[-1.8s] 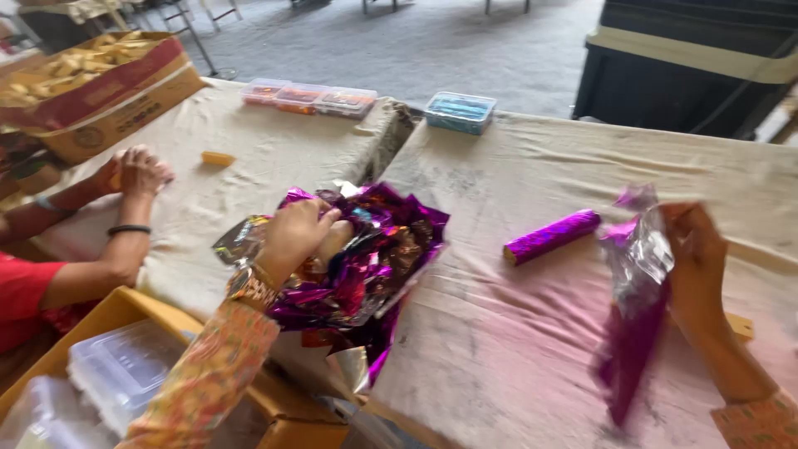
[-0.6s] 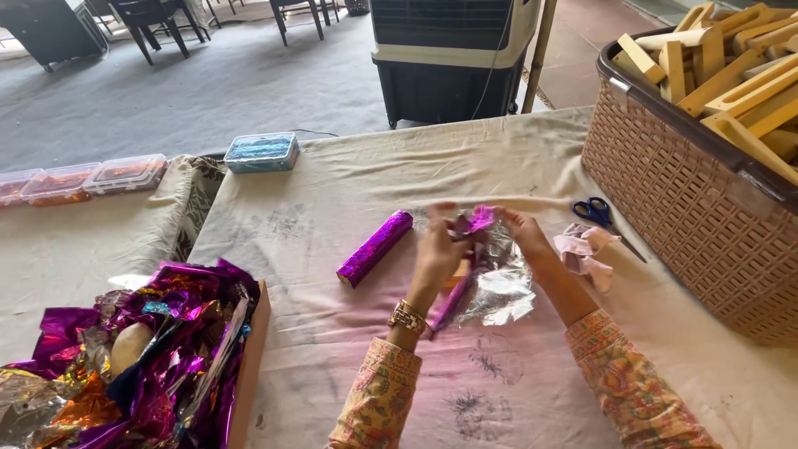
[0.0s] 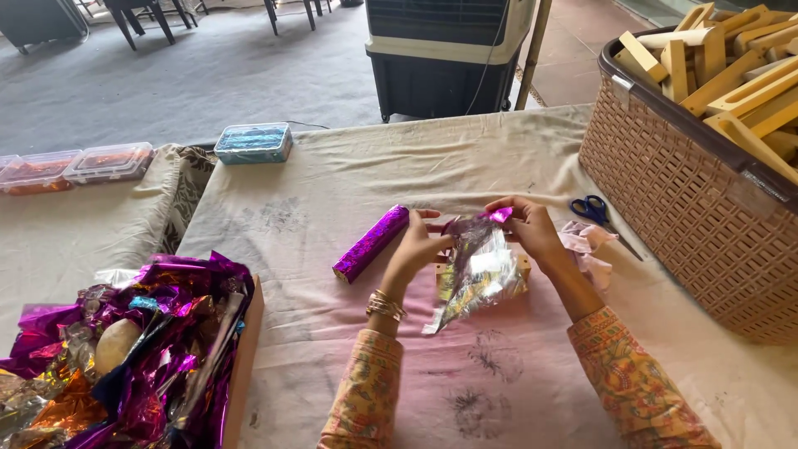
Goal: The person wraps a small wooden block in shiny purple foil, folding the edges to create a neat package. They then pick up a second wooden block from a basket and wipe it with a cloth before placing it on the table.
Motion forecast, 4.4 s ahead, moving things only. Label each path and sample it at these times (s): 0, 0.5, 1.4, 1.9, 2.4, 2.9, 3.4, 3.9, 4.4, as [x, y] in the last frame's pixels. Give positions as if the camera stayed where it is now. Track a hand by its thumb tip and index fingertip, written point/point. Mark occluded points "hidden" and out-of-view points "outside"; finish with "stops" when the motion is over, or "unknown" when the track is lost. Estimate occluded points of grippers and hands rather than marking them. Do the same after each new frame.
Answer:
purple and silver foil sheet: [476, 268] [500, 274] [478, 267] [467, 262] [478, 288] [458, 255] [453, 262] [466, 284] [461, 277]
slotted wooden block: [519, 269] [519, 269] [519, 269] [504, 256] [486, 239] [462, 292] [464, 295] [443, 300] [493, 278]
left hand: [454, 240]/[436, 216] [505, 210]/[480, 199] [481, 249]/[445, 208] [468, 247]/[435, 220] [477, 264]/[453, 247] [449, 254]/[439, 221] [442, 242]/[435, 205] [519, 347]/[487, 343] [460, 305]/[453, 292]
right hand: [494, 215]/[489, 209] [503, 230]/[499, 211] [510, 217]/[501, 215] [513, 279]/[518, 264] [512, 260]/[506, 234] [488, 307]/[479, 279] [494, 303]/[488, 277] [494, 296]/[478, 273] [493, 298]/[473, 259]

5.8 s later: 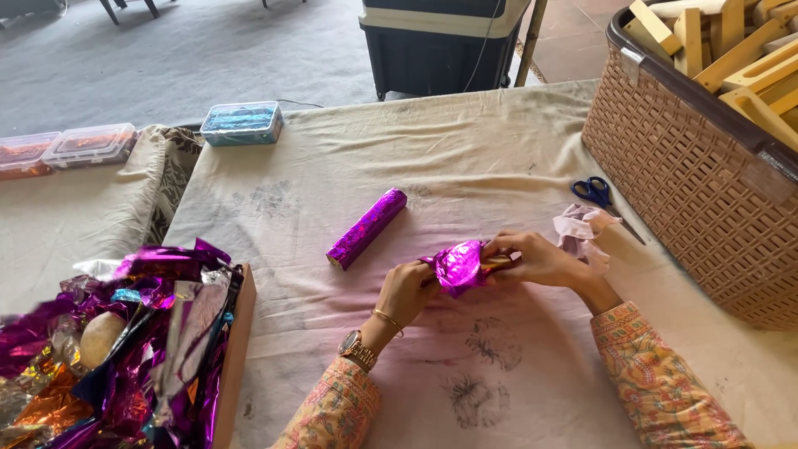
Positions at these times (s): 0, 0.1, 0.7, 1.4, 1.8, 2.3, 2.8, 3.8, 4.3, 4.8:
purple and silver foil sheet: [459, 266] [458, 264] [457, 270] [450, 265] [453, 263] [457, 263] [459, 259] [460, 260] [459, 259] [467, 251]
left hand: [440, 279]/[438, 276] [445, 283]/[439, 276] [441, 293]/[444, 294] [463, 299]/[455, 289] [454, 291]/[448, 272] [434, 275]/[421, 270] [430, 262]/[423, 253] [463, 291]/[455, 286] [449, 286]/[454, 270] [455, 261]/[450, 253]
right hand: [495, 279]/[481, 256] [492, 279]/[480, 258] [494, 282]/[486, 258] [494, 288]/[482, 260] [495, 288]/[478, 257] [491, 274]/[484, 258] [489, 270]/[488, 249] [491, 255]/[486, 253] [491, 254]/[484, 252] [490, 238]/[494, 242]

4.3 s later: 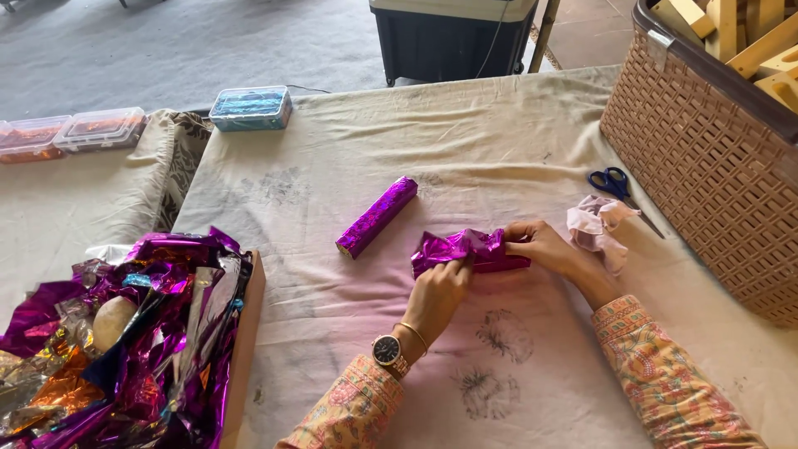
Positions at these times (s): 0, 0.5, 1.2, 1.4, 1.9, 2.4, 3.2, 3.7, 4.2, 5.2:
purple and silver foil sheet: [469, 252] [477, 244] [479, 242] [479, 245] [471, 249] [467, 245] [464, 247] [453, 248] [453, 246] [469, 253]
left hand: [459, 280]/[464, 263] [466, 254]/[461, 245] [461, 264]/[457, 250] [466, 264]/[456, 250] [442, 260]/[425, 204] [433, 246]/[442, 228] [440, 246]/[438, 220] [423, 245]/[444, 226] [438, 232]/[435, 223] [441, 249]/[452, 238]
right hand: [502, 247]/[495, 245] [502, 231]/[506, 236] [501, 260]/[508, 222] [500, 264]/[511, 218] [503, 261]/[511, 218] [500, 251]/[504, 211] [499, 231]/[530, 240] [471, 268]/[473, 247] [469, 261]/[459, 243] [505, 246]/[490, 233]

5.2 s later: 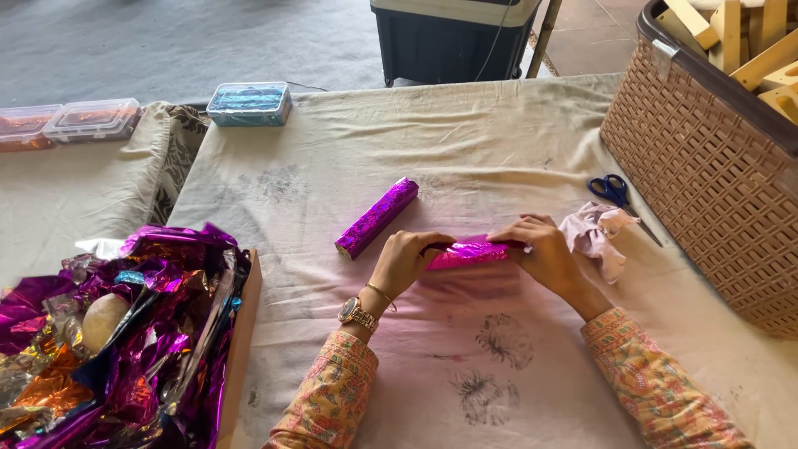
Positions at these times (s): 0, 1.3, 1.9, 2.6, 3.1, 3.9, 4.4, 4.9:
purple and silver foil sheet: [469, 254] [476, 254] [470, 257] [472, 253] [471, 250] [407, 210] [407, 209] [393, 226]
pale pink cloth: [596, 237] [596, 237] [596, 237] [596, 237] [596, 237] [596, 237] [596, 237] [576, 232]
left hand: [441, 249]/[452, 238] [453, 259]/[452, 260] [444, 255]/[456, 248] [452, 258]/[448, 252] [443, 257]/[447, 244] [400, 237]/[385, 227] [388, 237]/[378, 218] [503, 310]/[522, 256]
right hand: [505, 248]/[491, 235] [499, 258]/[488, 244] [495, 251]/[487, 242] [491, 263]/[486, 243] [492, 251]/[487, 237] [488, 253]/[482, 224] [488, 253]/[482, 225] [581, 236]/[592, 221]

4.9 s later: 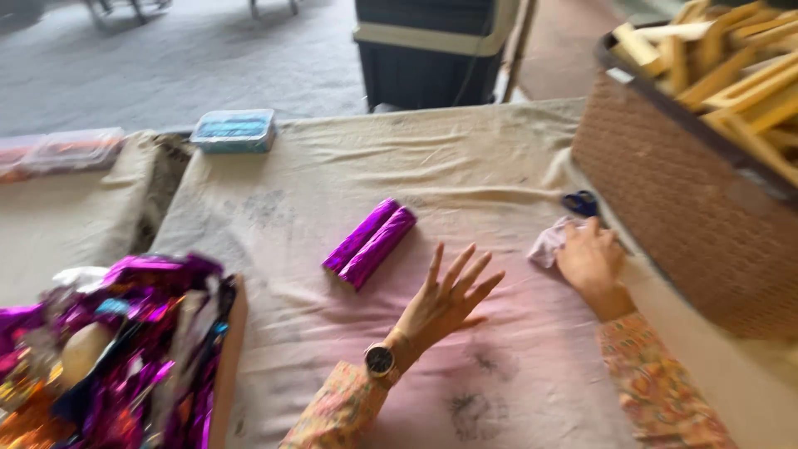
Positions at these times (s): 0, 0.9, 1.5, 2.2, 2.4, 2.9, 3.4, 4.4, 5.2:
pale pink cloth: [552, 243] [503, 333] [499, 331] [506, 335] [505, 339] [502, 344] [503, 345] [505, 349] [450, 296]
slotted wooden block: hidden outside outside [502, 243] stops
slotted wooden block: hidden hidden hidden hidden hidden outside outside [628, 129] [453, 271]
left hand: [488, 322]/[503, 268] [478, 331]/[487, 318] [473, 326]/[486, 314] [483, 335]/[490, 320] [484, 338]/[489, 324] [489, 341]/[489, 333] [489, 340]/[489, 330] [495, 339]/[495, 325] [455, 299]/[450, 263]
right hand: [558, 247]/[567, 232] outside outside [765, 153]/[763, 151] outside outside outside [685, 128]/[700, 118] [500, 266]/[505, 229]

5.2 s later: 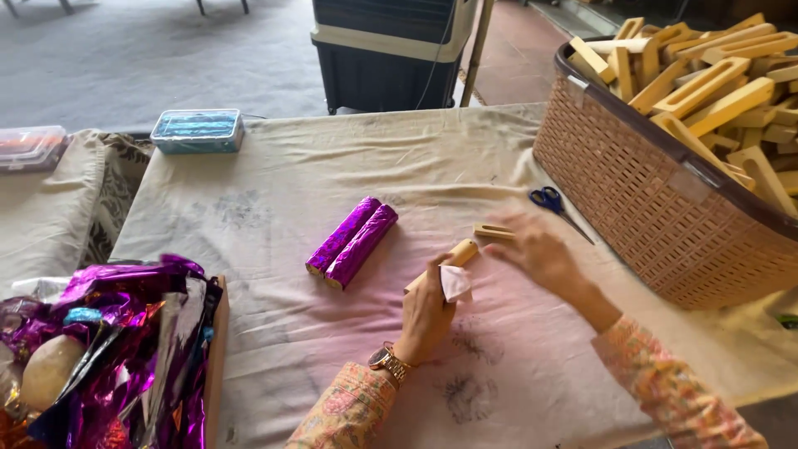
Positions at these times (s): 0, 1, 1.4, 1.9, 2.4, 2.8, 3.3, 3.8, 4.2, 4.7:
pale pink cloth: [455, 283] [465, 265] [471, 254] [443, 284] [466, 273] [471, 275] [467, 279] [484, 264] [482, 263] [467, 271]
slotted wooden block: [449, 262] [474, 269] [461, 277] [467, 268] [462, 276] stops
left hand: [451, 290]/[446, 254] [465, 293]/[449, 249] [451, 311]/[430, 287] [443, 311]/[427, 290] [453, 311]/[430, 291] stops
right hand: [490, 256]/[493, 221] [474, 276]/[462, 263] [477, 272]/[466, 257] [451, 311]/[438, 292] [460, 300]/[454, 278] [472, 282]/[464, 271] [467, 295]/[458, 278] [487, 272]/[478, 257] [483, 275]/[477, 260] [469, 290]/[459, 278]

